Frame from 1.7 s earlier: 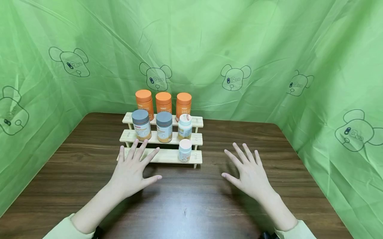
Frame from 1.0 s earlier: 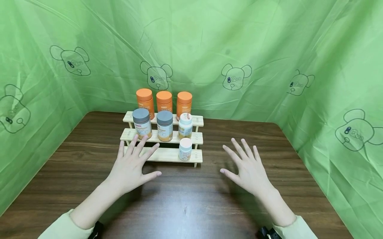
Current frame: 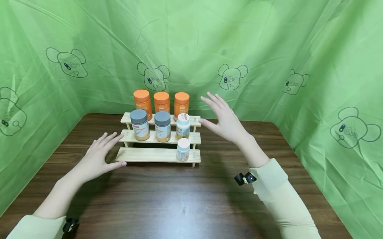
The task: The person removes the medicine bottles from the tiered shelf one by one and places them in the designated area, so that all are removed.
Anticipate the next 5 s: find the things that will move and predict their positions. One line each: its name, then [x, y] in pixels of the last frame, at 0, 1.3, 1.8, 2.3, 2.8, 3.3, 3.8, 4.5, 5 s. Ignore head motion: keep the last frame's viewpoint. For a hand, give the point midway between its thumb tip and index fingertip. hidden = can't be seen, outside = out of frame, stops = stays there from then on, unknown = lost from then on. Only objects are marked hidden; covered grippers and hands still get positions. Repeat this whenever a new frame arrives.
orange medicine bottle: [181, 105] [182, 105] [182, 105] [192, 105] [208, 105] [216, 109] [217, 115] [213, 122] [213, 123]
right hand: [199, 109] [179, 98] [179, 96] [191, 94] [209, 94] [218, 99] [218, 106] [215, 115] [214, 116]

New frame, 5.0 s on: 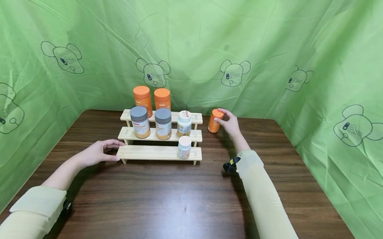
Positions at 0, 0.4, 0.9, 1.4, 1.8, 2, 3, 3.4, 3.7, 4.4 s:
right hand: [216, 114] [216, 113] [218, 110] [218, 103] [215, 97] [212, 94] [183, 85] [171, 87] [164, 89] [158, 94]

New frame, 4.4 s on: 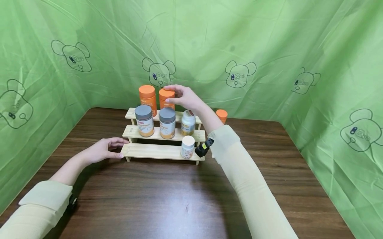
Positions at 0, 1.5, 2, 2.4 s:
orange medicine bottle: [167, 101] [187, 90] [199, 89] [209, 91]
right hand: [162, 93] [186, 78] [200, 76] [209, 77]

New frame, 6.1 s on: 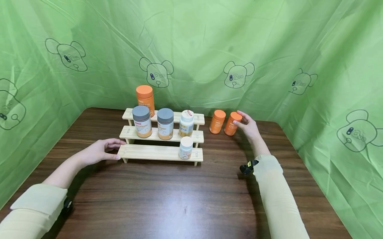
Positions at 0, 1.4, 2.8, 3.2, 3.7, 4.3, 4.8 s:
right hand: [236, 116] [242, 101] [214, 90] [199, 87] [180, 86] [159, 92] [144, 94]

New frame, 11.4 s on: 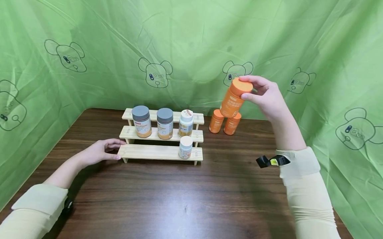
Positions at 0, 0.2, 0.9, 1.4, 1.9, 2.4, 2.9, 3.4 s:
orange medicine bottle: hidden [241, 101] [253, 109] [254, 114] [255, 117] [251, 123] [247, 125] [247, 125]

